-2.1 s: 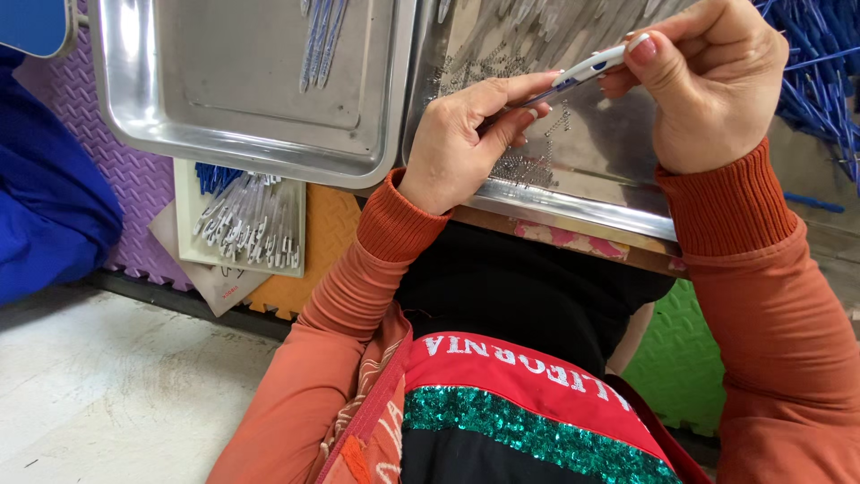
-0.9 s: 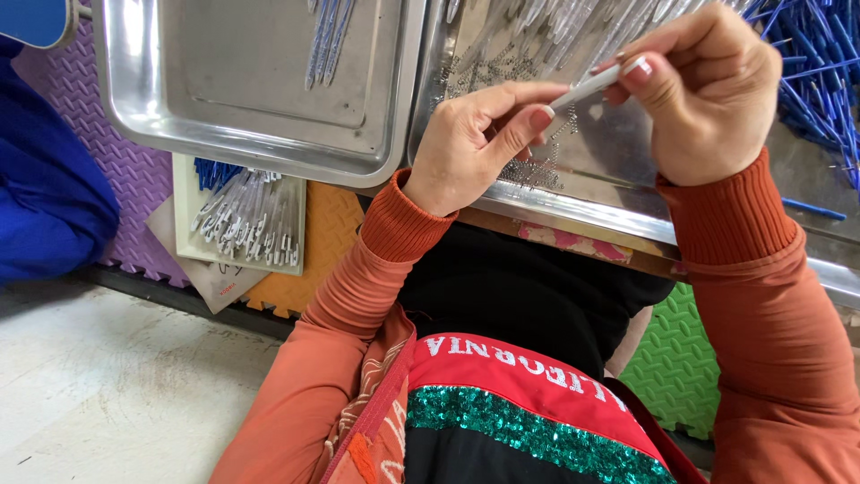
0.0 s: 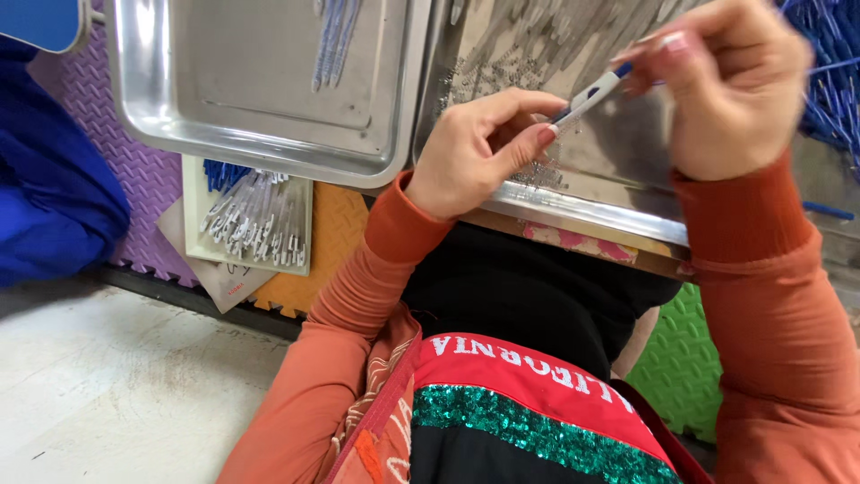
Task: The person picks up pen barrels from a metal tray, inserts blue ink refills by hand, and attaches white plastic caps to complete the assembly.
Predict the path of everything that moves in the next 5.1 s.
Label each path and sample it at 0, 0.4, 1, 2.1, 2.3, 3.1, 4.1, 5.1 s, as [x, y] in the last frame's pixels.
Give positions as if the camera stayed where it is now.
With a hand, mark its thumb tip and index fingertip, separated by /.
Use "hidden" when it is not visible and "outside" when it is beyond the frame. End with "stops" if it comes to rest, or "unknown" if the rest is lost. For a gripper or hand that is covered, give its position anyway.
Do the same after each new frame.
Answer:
clear pen with white clip and blue button: [562, 116] [366, 43] [348, 50] stops
clear pen barrel with white clip: hidden hidden hidden [556, 63] [549, 59] [548, 63] [566, 109] [554, 88]
thin blue ink refill: hidden hidden hidden [612, 110] [598, 121] [618, 116] [650, 97] [600, 118]
left hand: [550, 134]/[563, 109] [359, 59]/[351, 26] [454, 79]/[462, 54] [504, 87]/[524, 54] [512, 87]/[525, 49] [511, 88]/[531, 53] [547, 137]/[557, 111] [535, 128]/[535, 98]
right hand: [664, 26]/[663, 45] [845, 14]/[837, 9] [759, 56]/[770, 52] [575, 131]/[586, 106] [570, 135]/[579, 124] [578, 125]/[588, 121] [581, 114]/[583, 96] [556, 130]/[553, 119]

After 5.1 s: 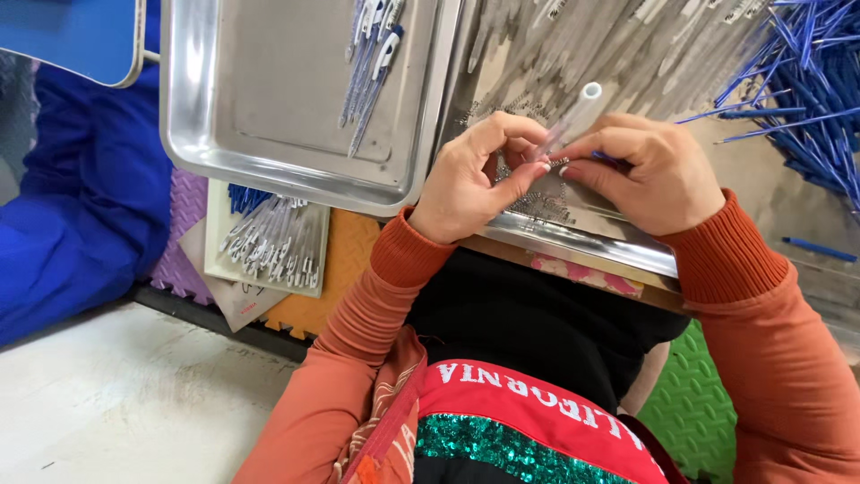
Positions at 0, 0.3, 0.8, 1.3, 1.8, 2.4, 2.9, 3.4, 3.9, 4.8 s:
clear pen barrel with white clip: [562, 132] [567, 137] [571, 132] [574, 133] [577, 139] [574, 142] [573, 142] [563, 120] [547, 117] [567, 127]
thin blue ink refill: [605, 159] [607, 152] [763, 111] [734, 114] [730, 114] [779, 105] [654, 120] [560, 123] [542, 120] [556, 131]
small metal spring: [562, 163] [600, 143] [687, 98] [656, 110] [655, 118] hidden hidden hidden hidden hidden
left hand: [544, 166]/[544, 141] [548, 172]/[545, 147] [537, 143]/[553, 131] [542, 143]/[553, 133] [550, 155]/[557, 134] [544, 149]/[555, 134] [545, 148]/[556, 135] [542, 150]/[551, 124] [532, 144]/[535, 121] [541, 145]/[553, 124]
right hand: [564, 168]/[561, 158] [561, 167]/[562, 157] [703, 92]/[694, 96] [669, 111]/[670, 116] [658, 113]/[668, 114] outside/[823, 68] [709, 90]/[656, 65] [826, 37]/[823, 30] [754, 119]/[772, 99] [663, 103]/[670, 100]

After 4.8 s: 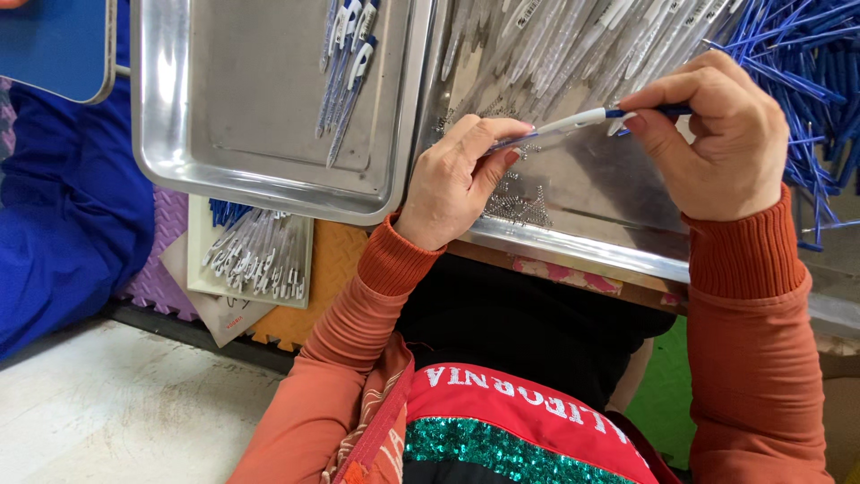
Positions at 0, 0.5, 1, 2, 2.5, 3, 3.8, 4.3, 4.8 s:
clear pen barrel with white clip: [537, 132] [540, 136] [541, 142] [546, 143] [529, 172] [524, 190] [364, 110] stops
blue plastic pen plunger: [650, 110] [648, 97] [614, 119] [593, 132] [581, 138] [580, 162] [381, 58] [388, 55] [388, 55]
left hand: [514, 150]/[524, 129] [515, 155]/[531, 134] [517, 159]/[531, 137] [519, 165]/[535, 141] [524, 178]/[541, 165] [518, 211]/[529, 184] [362, 116]/[355, 92] [513, 148]/[526, 133] [504, 138]/[519, 130]
right hand: [629, 105]/[635, 102] [669, 86]/[681, 71] [615, 106]/[626, 113] [620, 106]/[619, 112] [581, 132]/[582, 130] [629, 103]/[618, 119] [768, 55]/[736, 68] [749, 68]/[752, 66] [650, 130]/[672, 122]

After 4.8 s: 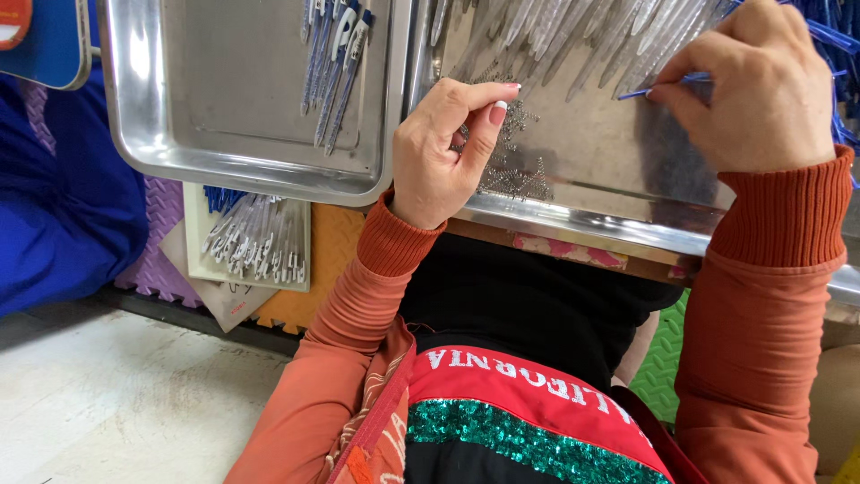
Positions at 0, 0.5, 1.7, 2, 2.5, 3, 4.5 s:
clear pen barrel with white clip: hidden hidden hidden hidden [508, 119] [488, 93] [521, 115]
thin blue ink refill: [679, 83] [683, 20] [718, 20] [716, 20] hidden hidden [640, 93]
small metal spring: hidden hidden hidden hidden hidden [540, 169] [585, 87]
left hand: [495, 105]/[511, 95] [502, 103]/[515, 94] [508, 107]/[521, 100] [508, 107]/[521, 99] [529, 136]/[544, 98] [496, 116]/[509, 81] [522, 127]/[536, 105]
right hand: [655, 92]/[679, 82] [699, 32]/[707, 41] [675, 36]/[695, 68] [661, 25]/[688, 67] [540, 135]/[552, 128] [549, 170]/[534, 157] [591, 76]/[598, 81]

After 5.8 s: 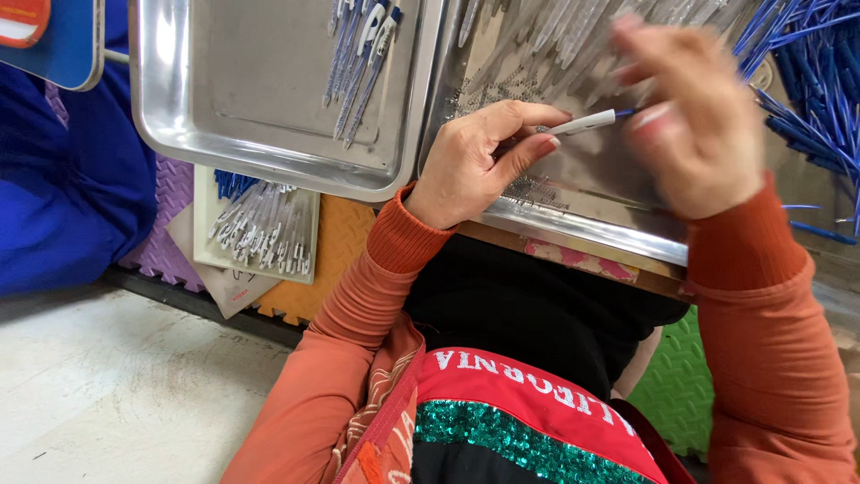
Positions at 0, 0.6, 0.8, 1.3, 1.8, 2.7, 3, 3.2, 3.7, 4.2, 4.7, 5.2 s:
clear pen barrel with white clip: [548, 132] [521, 103] [530, 105] [529, 112] [532, 116] [548, 124] [554, 123] [555, 126] [552, 125] [545, 130] stops
thin blue ink refill: [621, 114] [582, 61] [598, 69] [599, 77] [606, 86] [618, 103] [548, 128] [547, 132] [539, 131] hidden hidden hidden
blue plastic pen plunger: hidden hidden hidden [795, 133] [764, 70] [653, 82] [656, 79] [649, 76] [682, 79] [677, 99] [671, 103] [664, 95]
left hand: [552, 143]/[565, 120] [517, 122]/[532, 85] [527, 124]/[541, 89] [527, 123]/[540, 94] [533, 124]/[549, 99] [542, 136]/[563, 106] [526, 143]/[568, 106] [529, 148]/[567, 110] [528, 141]/[564, 107] [542, 145]/[564, 112] stops
right hand: [648, 104]/[620, 30] [825, 21]/[823, 19] [841, 31]/[833, 34] [788, 141]/[812, 123] [759, 79]/[780, 66] [627, 99]/[630, 95] [637, 81]/[642, 93] [631, 81]/[634, 91] [658, 82]/[670, 72] [673, 104]/[668, 93] [678, 101]/[660, 97] [681, 98]/[700, 72]

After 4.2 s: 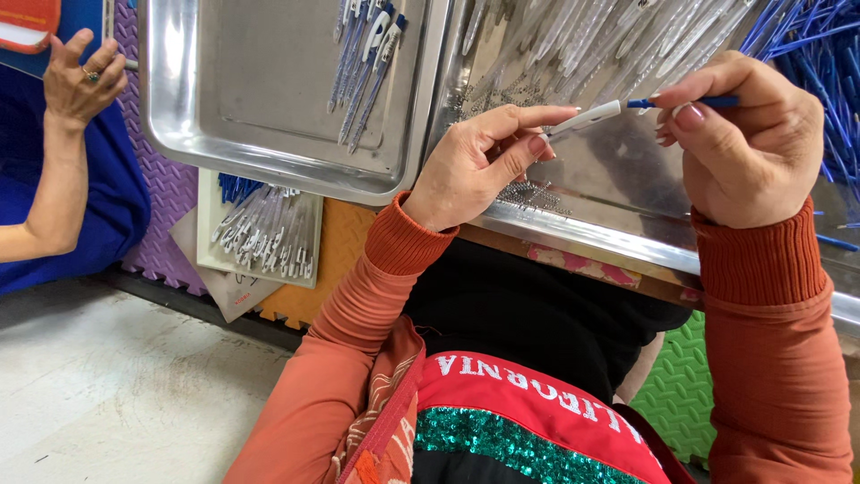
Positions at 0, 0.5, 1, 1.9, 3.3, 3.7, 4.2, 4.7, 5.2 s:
clear pen barrel with white clip: [551, 132] [554, 138] [552, 136] [554, 139] [552, 140] [554, 134] [556, 133] [562, 152] [454, 125]
blue plastic pen plunger: [683, 102] [677, 106] [670, 97] [636, 113] [626, 116] [624, 107] [626, 105] [616, 112] [501, 70]
left hand: [548, 147]/[569, 114] [548, 149]/[573, 118] [545, 144]/[570, 116] [546, 149]/[568, 125] [546, 148]/[570, 124] [547, 145]/[570, 118] [546, 137]/[571, 117] [550, 159]/[568, 152] [444, 136]/[448, 112]
right hand: [678, 107]/[673, 96] [684, 104]/[666, 100] [687, 100]/[706, 74] [650, 99]/[674, 110] [633, 105]/[617, 109] [622, 95]/[610, 106] [632, 86]/[628, 99] [625, 93]/[623, 108] [684, 66]/[686, 69]

